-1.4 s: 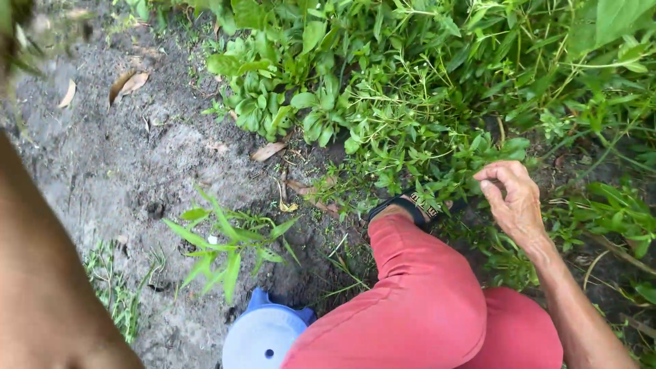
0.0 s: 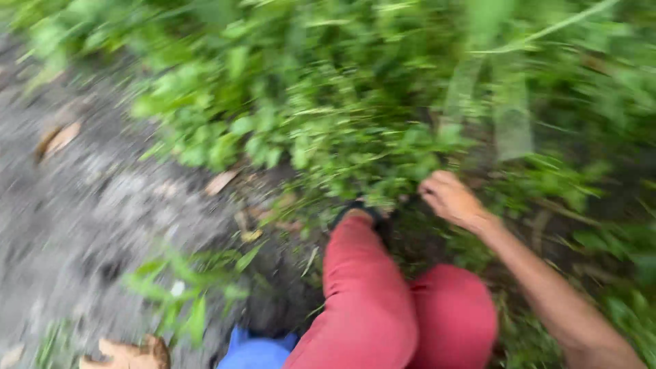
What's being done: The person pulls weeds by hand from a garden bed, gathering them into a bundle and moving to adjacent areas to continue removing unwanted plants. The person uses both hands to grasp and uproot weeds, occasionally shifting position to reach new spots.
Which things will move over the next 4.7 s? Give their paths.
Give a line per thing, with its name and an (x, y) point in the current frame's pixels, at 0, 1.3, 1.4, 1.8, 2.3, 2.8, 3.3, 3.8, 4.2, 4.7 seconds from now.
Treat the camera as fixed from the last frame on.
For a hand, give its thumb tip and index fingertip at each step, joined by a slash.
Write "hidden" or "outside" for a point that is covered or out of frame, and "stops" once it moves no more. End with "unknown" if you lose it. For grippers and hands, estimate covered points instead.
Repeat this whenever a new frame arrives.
small leafy weed sprig: hidden (470, 160) (488, 174) (494, 196) hidden hidden hidden hidden hidden hidden
left hand: (146, 339)/(105, 342) (460, 162)/(466, 167) (471, 174)/(482, 178) (478, 193)/(474, 185) (497, 197)/(518, 211) (514, 198)/(527, 200) (501, 168)/(510, 153) (504, 117)/(508, 123) (500, 121)/(501, 124) (496, 124)/(499, 124)
right hand: (428, 199)/(424, 193) (577, 176)/(584, 169) (577, 158)/(577, 161) (557, 191)/(557, 187) (542, 158)/(545, 159) (532, 155)/(524, 161) (514, 159)/(516, 154) (581, 172)/(601, 159) (603, 175)/(631, 155) (600, 153)/(601, 149)

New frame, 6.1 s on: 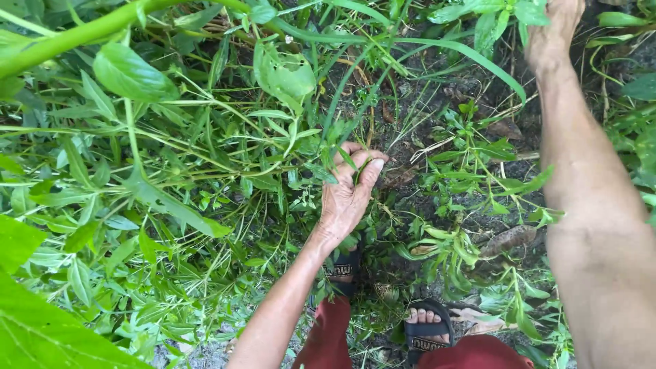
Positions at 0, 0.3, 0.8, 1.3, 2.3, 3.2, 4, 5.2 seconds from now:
bundle of weeds and grass: hidden hidden (339, 151) (314, 180) (347, 186) (304, 180) (313, 186) (303, 185)
long-bladed grass tuft: (371, 43) (371, 43) (371, 43) (371, 43) (371, 43) (371, 43) hidden (355, 38)
left hand: (379, 164)/(386, 161) (377, 160)/(382, 162) (370, 153)/(366, 140) (281, 166)/(318, 162) (369, 197)/(369, 181) (300, 168)/(307, 162) (313, 171)/(321, 165) (295, 159)/(308, 141)

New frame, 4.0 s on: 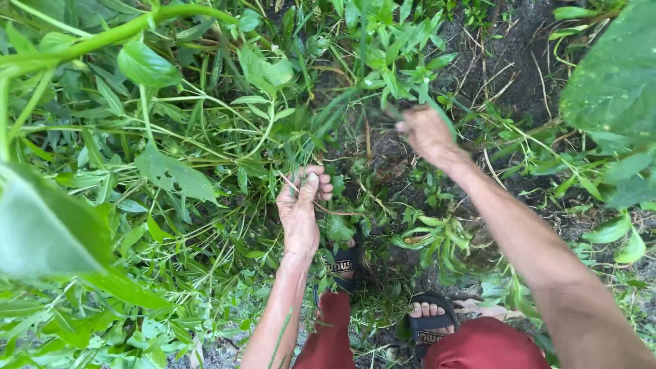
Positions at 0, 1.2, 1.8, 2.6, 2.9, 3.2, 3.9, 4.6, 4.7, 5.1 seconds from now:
bundle of weeds and grass: (313, 190) (304, 183) (288, 195) (283, 199) (315, 188) (351, 179) (310, 169) (320, 190) (321, 190) (328, 175)
long-bladed grass tuft: hidden (343, 55) (339, 32) (331, 85) (364, 121) (383, 132) hidden hidden hidden hidden
left hand: (312, 175)/(320, 170) (296, 160)/(307, 144) (268, 179)/(281, 168) (260, 177)/(277, 166) (300, 166)/(315, 157) (370, 186)/(359, 161) (325, 180)/(325, 174) (311, 184)/(318, 181) (314, 185)/(320, 180) (334, 172)/(338, 172)
right hand: (410, 126)/(399, 125) (356, 80)/(358, 45) (341, 40)/(345, 60) (350, 93)/(330, 86) (366, 146)/(370, 147) (364, 140)/(373, 131) (348, 183)/(345, 158) (351, 129)/(364, 137) (354, 132)/(364, 140) (410, 176)/(413, 171)

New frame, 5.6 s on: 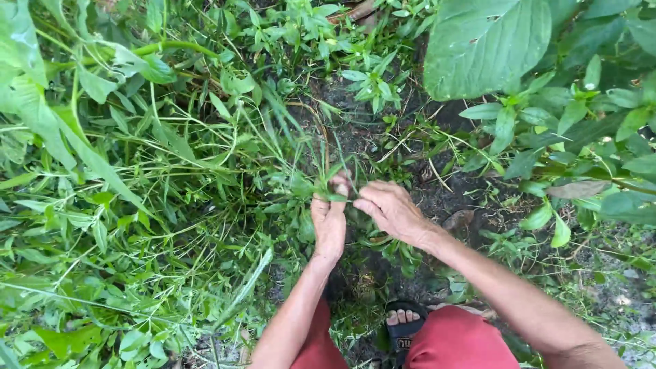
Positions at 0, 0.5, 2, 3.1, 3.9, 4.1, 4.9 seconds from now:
bundle of weeds and grass: (318, 184) (254, 190) (264, 197) (267, 198) (269, 197) (273, 196) (276, 192)
leafy weed with white flowers: (373, 82) (373, 82) (373, 82) (373, 82) (373, 82) (373, 82) (383, 63)
left hand: (345, 185)/(346, 178) (269, 174)/(262, 166) (287, 194)/(275, 184) (284, 199)/(283, 192) (283, 196)/(287, 189) (291, 193)/(293, 188) (293, 190)/(296, 184)
right hand: (358, 200)/(364, 207) (358, 174)/(351, 167) (321, 96)/(318, 110) (332, 106)/(337, 111) (326, 114)/(323, 118) (336, 123)/(344, 87) (393, 129)/(393, 124)

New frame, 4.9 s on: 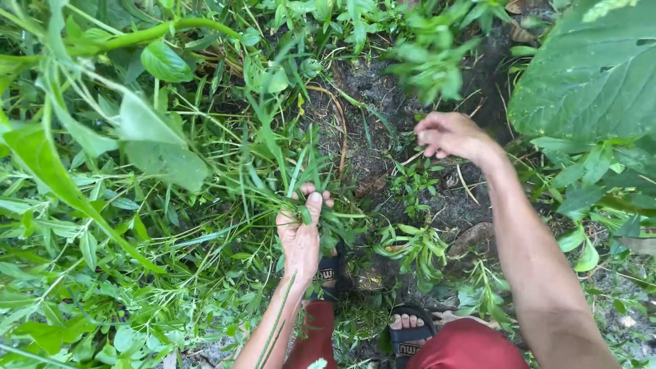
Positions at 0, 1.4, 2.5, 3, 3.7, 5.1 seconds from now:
bundle of weeds and grass: (295, 197) (317, 154) (335, 161) (314, 170) (307, 186) (324, 180)
left hand: (314, 195)/(318, 189) (344, 165)/(342, 157) (353, 169)/(353, 173) (330, 174)/(335, 173) (330, 190)/(336, 192) (345, 187)/(340, 187)
right hand: (421, 129)/(419, 123) (407, 37)/(402, 35) (357, 203)/(348, 196) (434, 69)/(446, 52) (436, 60)/(457, 41) (496, 111)/(510, 94)

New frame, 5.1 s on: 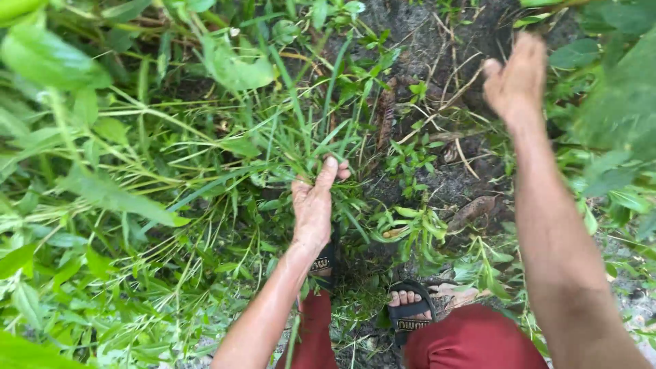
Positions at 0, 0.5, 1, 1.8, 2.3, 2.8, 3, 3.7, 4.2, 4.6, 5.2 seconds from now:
bundle of weeds and grass: (308, 159) (309, 167) (309, 160) (291, 167) (290, 166) (295, 167) (300, 169) (304, 171) (307, 165) (312, 168) (318, 166)
long-stemmed weed with roots: hidden hidden hidden hidden hidden hidden hidden (540, 50) (466, 90) (499, 104) (511, 118)
left hand: (332, 165)/(326, 165) (333, 173)/(313, 189) (332, 151)/(321, 161) (309, 164)/(314, 161) (311, 163)/(314, 160) (316, 170)/(316, 166) (318, 172)/(318, 168) (322, 172)/(323, 167) (325, 165)/(328, 163) (330, 169)/(327, 169) (337, 170)/(337, 165)
right hand: (498, 63)/(514, 42) (520, 60)/(512, 61) (344, 174)/(353, 176) unknown

